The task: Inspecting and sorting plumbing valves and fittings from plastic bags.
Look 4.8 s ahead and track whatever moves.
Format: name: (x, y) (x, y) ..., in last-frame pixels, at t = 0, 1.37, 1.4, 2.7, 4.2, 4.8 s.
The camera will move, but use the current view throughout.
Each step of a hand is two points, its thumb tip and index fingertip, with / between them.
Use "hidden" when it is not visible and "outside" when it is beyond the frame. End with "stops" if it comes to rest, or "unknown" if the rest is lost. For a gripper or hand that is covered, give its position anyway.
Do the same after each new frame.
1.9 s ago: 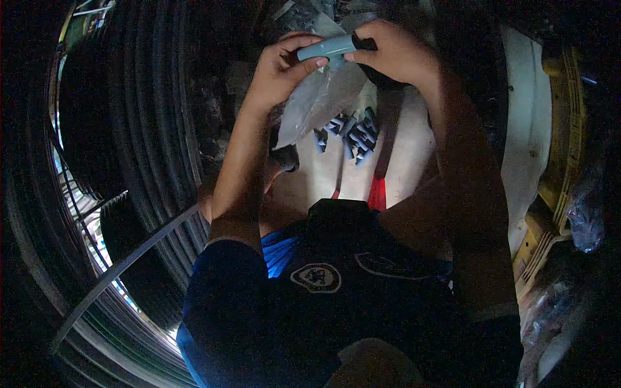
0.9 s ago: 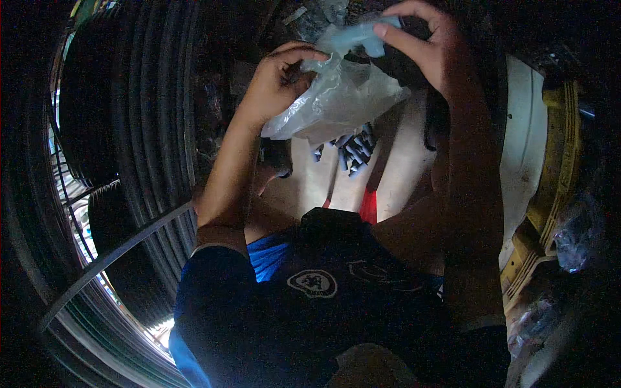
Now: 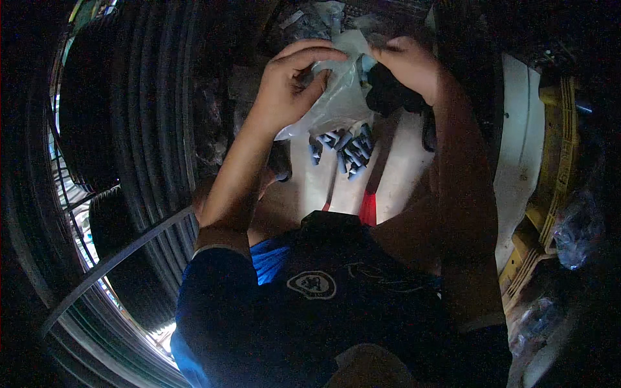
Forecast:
clear plastic bag: (335, 95) (353, 96) (355, 96) (340, 87) (349, 98) (341, 128)
black cloth with white mark: (390, 90) (402, 112) (400, 115) (394, 107) (339, 70) hidden
blue-grey tee fitting: hidden hidden hidden hidden (317, 85) (342, 88)
left hand: (325, 76)/(340, 58) (328, 89)/(330, 88) (331, 89)/(332, 88) (316, 72)/(313, 72) (308, 84)/(321, 90) (322, 60)/(313, 50)
right hand: (366, 56)/(377, 58) (379, 86)/(375, 69) (378, 91)/(372, 73) (377, 87)/(376, 63) (335, 37)/(340, 27) (328, 40)/(338, 30)

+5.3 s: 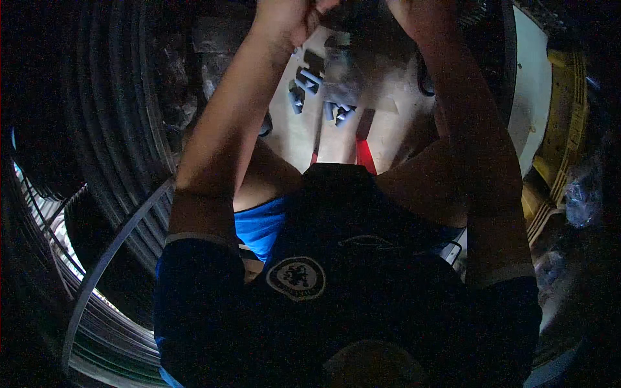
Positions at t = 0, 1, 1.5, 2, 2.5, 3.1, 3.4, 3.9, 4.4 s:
clear plastic bag: (349, 73) (355, 68) (359, 68) (376, 73) (374, 71) (376, 69) (377, 69) (376, 67) (376, 73)
black cloth with white mark: hidden outside outside outside outside (354, 10) outside outside outside
blue-grey tee fitting: (334, 4) outside outside outside outside outside outside outside (318, 2)
left hand: outside outside outside (358, 20)/outside (363, 26)/outside (352, 31)/outside outside (351, 8)/(361, 16) (335, 14)/outside
right hand: outside (328, 3)/outside outside outside outside outside outside outside outside

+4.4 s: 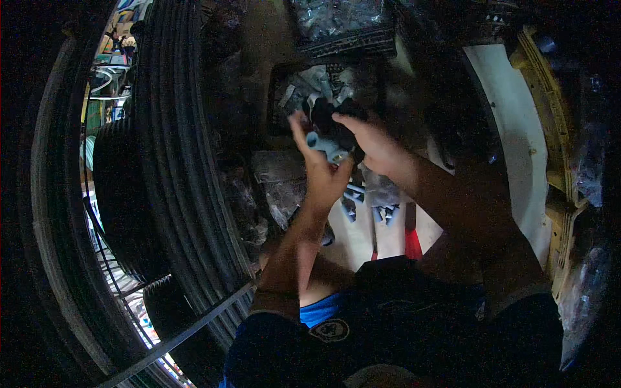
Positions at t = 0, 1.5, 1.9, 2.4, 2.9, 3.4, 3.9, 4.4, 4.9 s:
clear plastic bag: (381, 186) (383, 175) (382, 164) (354, 178) (314, 177) (317, 185) (307, 189) (343, 170) (363, 162)
black cloth with white mark: (337, 118) (379, 113) (376, 109) (366, 138) (353, 128) (352, 140) (343, 152) (369, 136) (397, 159)
blue-grey tee fitting: (327, 147) hidden (352, 115) (344, 152) (320, 143) (327, 152) hidden hidden hidden
left hand: (342, 151)/(314, 119) (421, 183)/(415, 184) (396, 182)/(396, 176) (339, 176)/(346, 161) (307, 174)/(307, 159) (321, 169)/(321, 160) (327, 168)/(323, 161) (339, 168)/(339, 161) (357, 164)/(356, 159)
right hand: (340, 111)/(329, 112) (360, 81)/(365, 69) (361, 101)/(365, 89) (353, 141)/(348, 126) (337, 137)/(334, 121) (343, 146)/(338, 129) (340, 159)/(331, 138) (369, 141)/(364, 128) (382, 151)/(378, 131)

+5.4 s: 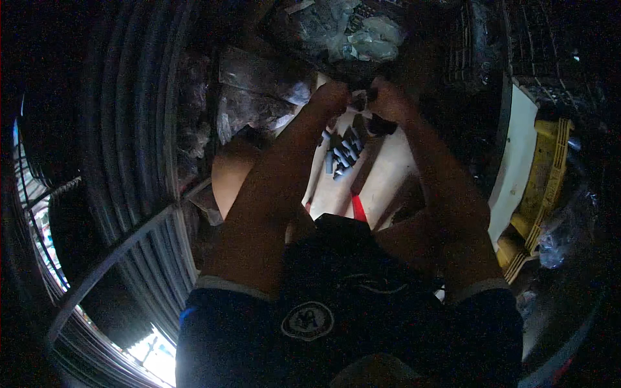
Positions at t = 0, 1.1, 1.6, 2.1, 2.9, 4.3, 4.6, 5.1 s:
clear plastic bag: (357, 103) (366, 96) (339, 118) (346, 91) (325, 100) stops
black cloth with white mark: (380, 123) (392, 83) (409, 76) (420, 66) (415, 65) (386, 114) (396, 83) (357, 76)
blue-grey tee fitting: hidden hidden hidden hidden (316, 128) (351, 110) (369, 101) (322, 87)
left hand: (335, 103)/(341, 99) (318, 78)/(318, 72) (334, 138)/(331, 128) (335, 99)/(333, 100) (320, 125)/(316, 114) (353, 86)/(362, 105) (360, 80)/(364, 103) (331, 73)/(336, 85)
right hand: (372, 102)/(377, 90) (392, 95)/(392, 71) (405, 85)/(409, 70) (413, 69)/(417, 52) (411, 62)/(416, 47) (363, 113)/(377, 98) (378, 70)/(387, 67) (341, 85)/(354, 60)

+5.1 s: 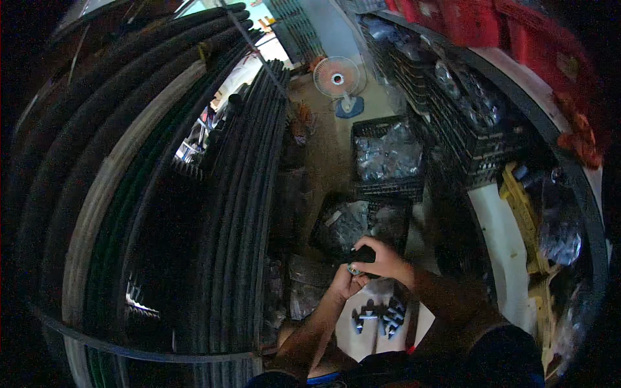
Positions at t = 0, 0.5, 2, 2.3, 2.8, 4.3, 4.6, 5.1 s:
black cloth with white mark: (364, 256) (372, 249) (370, 271) (373, 270) (377, 254) (392, 251) (383, 250) (401, 246)
blue-grey tee fitting: (353, 270) (353, 263) hidden (356, 251) (355, 250) (366, 239) (381, 258) (397, 264)
left hand: (356, 260)/(360, 266) (359, 256)/(355, 258) (356, 251)/(369, 256) (359, 246)/(365, 249) (345, 248)/(359, 246) (368, 239)/(369, 230) (373, 246)/(383, 248) (383, 251)/(380, 245)
right hand: (357, 263)/(360, 248) (364, 246)/(373, 244) (368, 284)/(368, 250) (366, 266)/(363, 256) (373, 268)/(369, 237) (397, 244)/(390, 231) (377, 257)/(373, 239) (398, 225)/(392, 226)

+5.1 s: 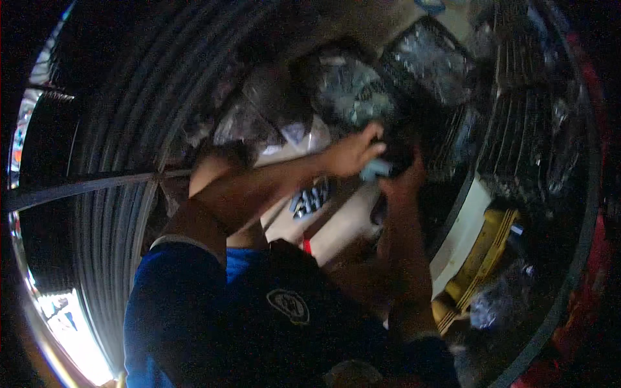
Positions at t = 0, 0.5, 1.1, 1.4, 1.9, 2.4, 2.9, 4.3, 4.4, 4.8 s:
black cloth with white mark: (396, 157) (443, 155) (444, 159) (438, 160) (434, 156) (428, 151) (426, 143) (415, 146) (417, 144) (398, 145)
blue-grey tee fitting: (376, 170) (339, 129) hidden hidden hidden hidden hidden hidden hidden hidden
left hand: (375, 145)/(374, 134) (337, 132)/(331, 121) (329, 131)/(330, 126) (336, 141)/(345, 130) (318, 152)/(326, 140) (328, 145)/(328, 143) (305, 157)/(300, 151) (333, 187)/(331, 181) (336, 187)/(334, 181) (330, 134)/(334, 137)
right hand: (414, 138)/(404, 130) (472, 157)/(461, 135) (473, 158)/(469, 140) (472, 158)/(466, 138) (467, 153)/(459, 134) (462, 153)/(452, 130) (453, 148)/(445, 130) (440, 153)/(437, 138) (442, 152)/(441, 138) (391, 151)/(412, 120)

